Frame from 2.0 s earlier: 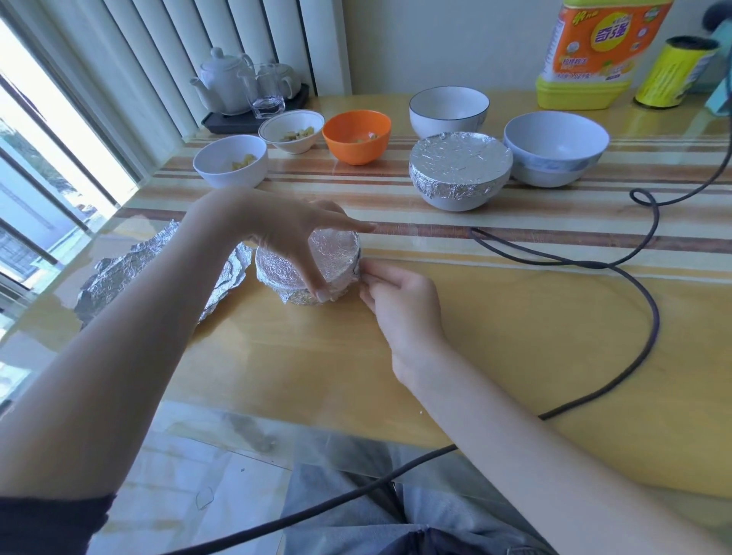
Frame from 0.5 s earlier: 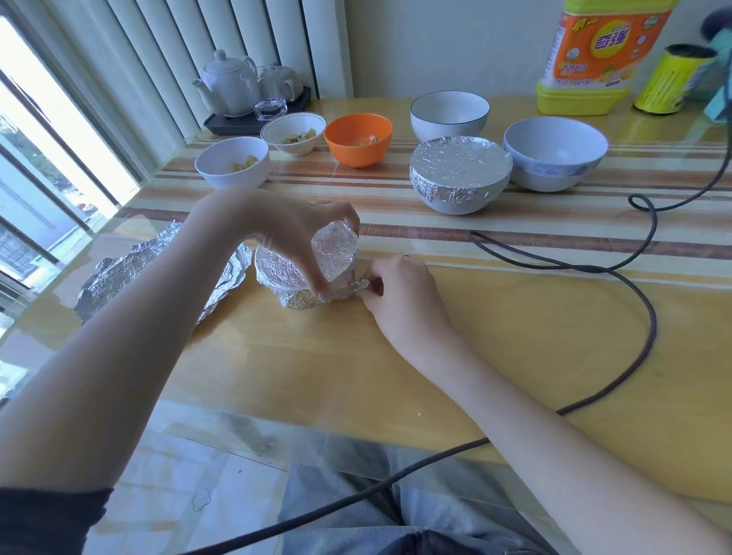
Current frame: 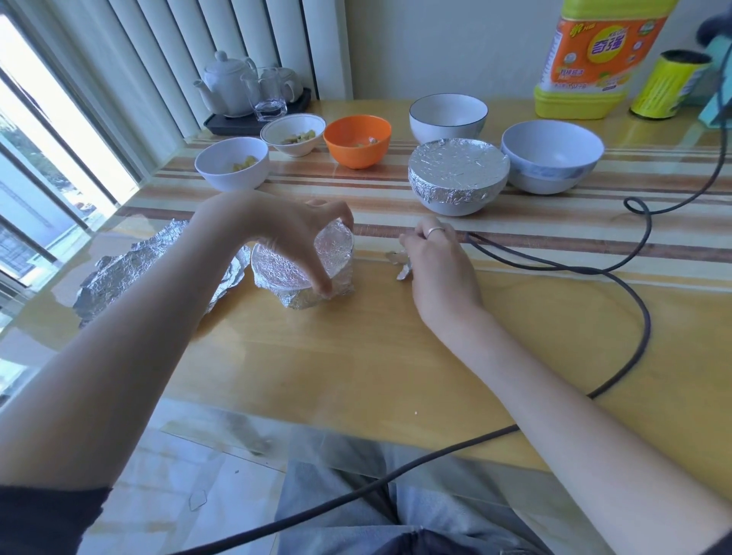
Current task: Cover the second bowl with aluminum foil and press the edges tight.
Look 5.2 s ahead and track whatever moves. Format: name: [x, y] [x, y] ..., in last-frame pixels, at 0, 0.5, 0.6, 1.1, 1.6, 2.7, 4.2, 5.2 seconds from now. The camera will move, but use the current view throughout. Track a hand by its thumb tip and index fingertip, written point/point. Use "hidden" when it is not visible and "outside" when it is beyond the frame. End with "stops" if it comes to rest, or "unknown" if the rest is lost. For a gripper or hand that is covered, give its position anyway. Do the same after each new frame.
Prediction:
small twisted foil scrap: [400, 264] [439, 248] stops
left hand: [333, 305]/[354, 231] [322, 302]/[352, 205] [320, 308]/[354, 231] [320, 309]/[353, 233] [323, 308]/[354, 233] [324, 310]/[354, 227] [330, 303]/[340, 224] [331, 300]/[318, 220]
right hand: [428, 263]/[410, 251] [360, 285]/[354, 287] [343, 275]/[340, 280] [341, 271]/[351, 265] [345, 270]/[326, 276] [353, 294]/[363, 250] [331, 275]/[350, 239] [335, 245]/[351, 214]

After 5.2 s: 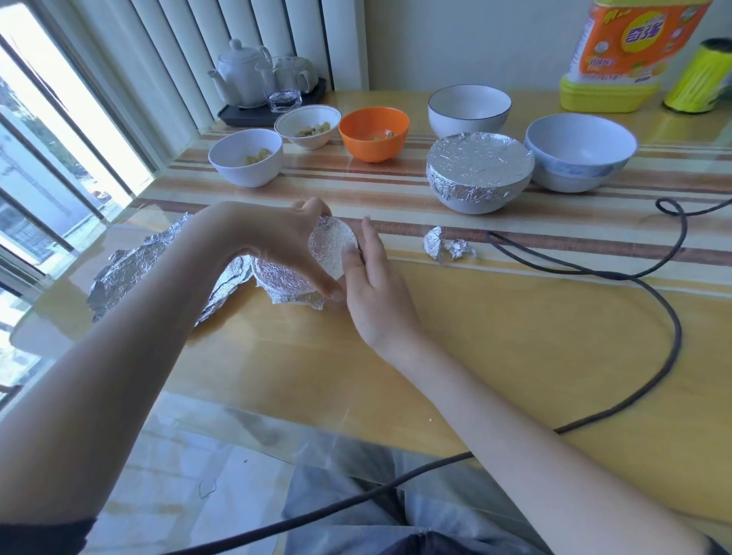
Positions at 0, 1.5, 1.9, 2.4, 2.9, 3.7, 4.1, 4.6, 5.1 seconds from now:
left hand: [345, 301]/[331, 216] [351, 301]/[381, 226] [351, 301]/[382, 227] [349, 301]/[381, 227] [352, 303]/[382, 228] [349, 301]/[381, 230] [349, 303]/[380, 224] [354, 305]/[374, 213] [349, 289]/[370, 195]
right hand: [349, 243]/[366, 211] [352, 261]/[360, 263] [348, 283]/[369, 260] [345, 275]/[348, 273] [336, 262]/[346, 272] [349, 277]/[340, 258] [345, 251]/[366, 228] [365, 226]/[354, 230] [348, 292]/[361, 257]

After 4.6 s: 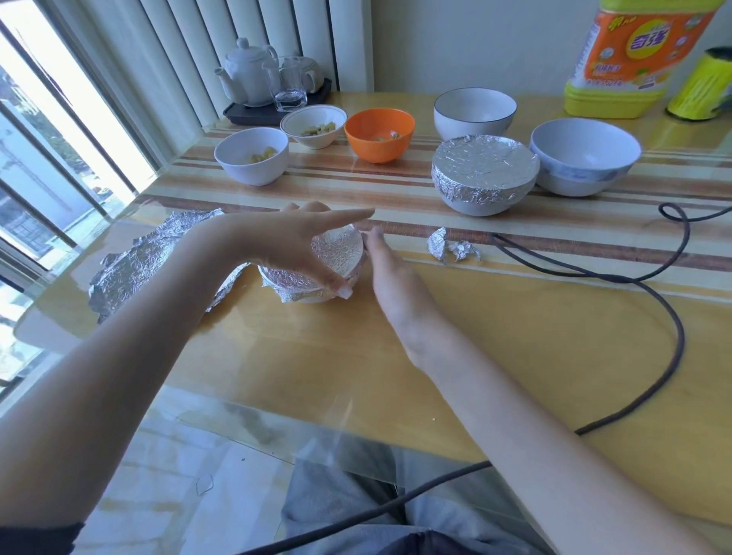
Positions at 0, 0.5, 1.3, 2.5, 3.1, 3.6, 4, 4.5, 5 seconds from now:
small white bowl: [312, 266] [310, 263] [311, 262] [302, 274] stops
aluminum foil cover: [313, 256] [311, 254] [312, 254] [304, 264] stops
left hand: [360, 303]/[380, 213] [356, 287]/[376, 195] [331, 314]/[383, 241] [348, 311]/[369, 247] [350, 311]/[370, 250] [350, 312]/[352, 208] [351, 313]/[341, 213] [348, 304]/[333, 225] [303, 329]/[367, 222]
right hand: [372, 225]/[359, 229] [353, 291]/[367, 256] [348, 276]/[374, 265] [348, 257]/[352, 258] [364, 265]/[341, 278] [383, 219]/[357, 229] [368, 211]/[355, 212] [377, 199]/[349, 227] [386, 291]/[365, 279]

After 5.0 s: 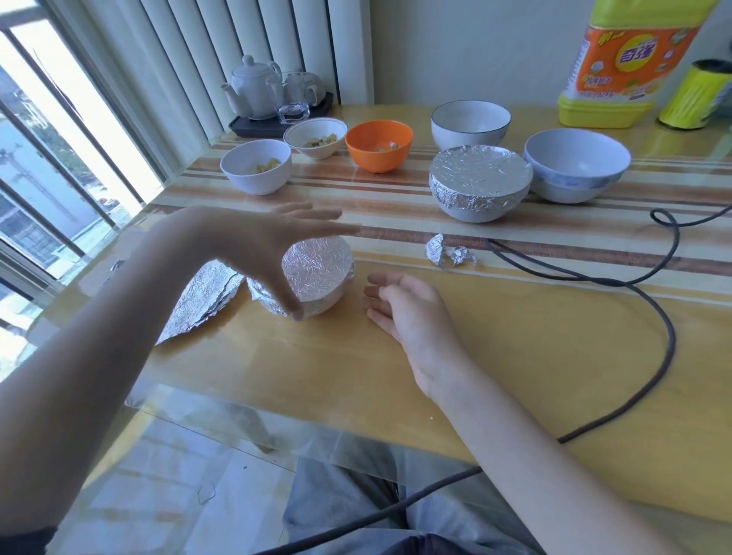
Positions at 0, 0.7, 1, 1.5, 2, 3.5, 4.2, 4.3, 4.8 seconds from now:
left hand: [305, 331]/[367, 229] [325, 338]/[352, 201] [304, 340]/[381, 241] [303, 345]/[378, 232] [304, 340]/[371, 247] [270, 217]/[301, 220] [326, 313]/[377, 244] [328, 314]/[374, 248] [309, 340]/[374, 246]
right hand: [385, 295]/[365, 283] [376, 304]/[372, 261] [313, 318]/[353, 308] [332, 304]/[383, 261] [349, 242]/[357, 248] [320, 208]/[311, 236] [305, 321]/[357, 278] [305, 320]/[357, 279] [323, 314]/[352, 306]

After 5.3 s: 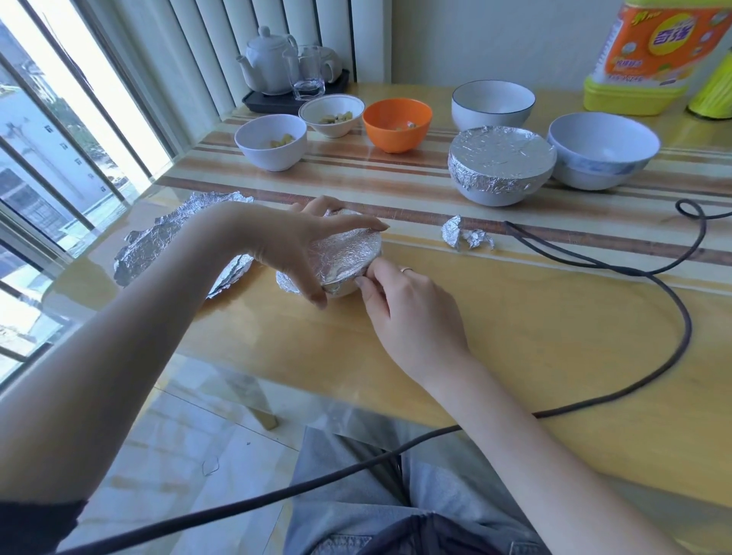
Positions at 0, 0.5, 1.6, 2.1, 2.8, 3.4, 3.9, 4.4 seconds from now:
left hand: [325, 314]/[391, 224] [322, 316]/[391, 225] [327, 314]/[389, 220] [332, 311]/[391, 221] [328, 327]/[384, 203] [352, 293]/[360, 211] [354, 313]/[344, 191] [344, 299]/[304, 188]
right hand: [358, 276]/[369, 287] [359, 271]/[396, 285] [355, 281]/[359, 274] [344, 281]/[353, 274] [339, 285]/[347, 288] [357, 275]/[354, 269] [354, 279]/[348, 263] [330, 281]/[328, 277]

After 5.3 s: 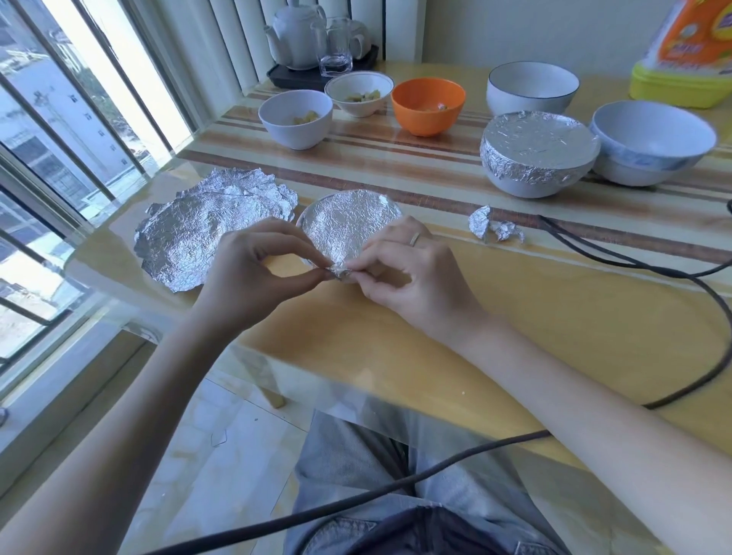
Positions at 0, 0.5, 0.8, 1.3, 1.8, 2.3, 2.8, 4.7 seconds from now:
small white bowl: [350, 239] [350, 239] [351, 239] [351, 239] [350, 240] [353, 241] [354, 241] [373, 233]
aluminum foil cover: [350, 229] [350, 228] [351, 229] [351, 230] [352, 231] [353, 230] [356, 232] [375, 224]
left hand: [335, 271]/[330, 261] [344, 271]/[330, 264] [343, 274]/[332, 265] [342, 270]/[331, 250] [306, 181]/[338, 175] [301, 177]/[332, 173] [392, 208]/[395, 160] [409, 261]/[435, 182]
right hand: [359, 265]/[357, 259] [353, 269]/[360, 269] [354, 268]/[361, 270] [353, 278]/[358, 251] [376, 183]/[353, 188] [389, 159]/[359, 187] [420, 251]/[412, 225] [377, 263]/[411, 261]

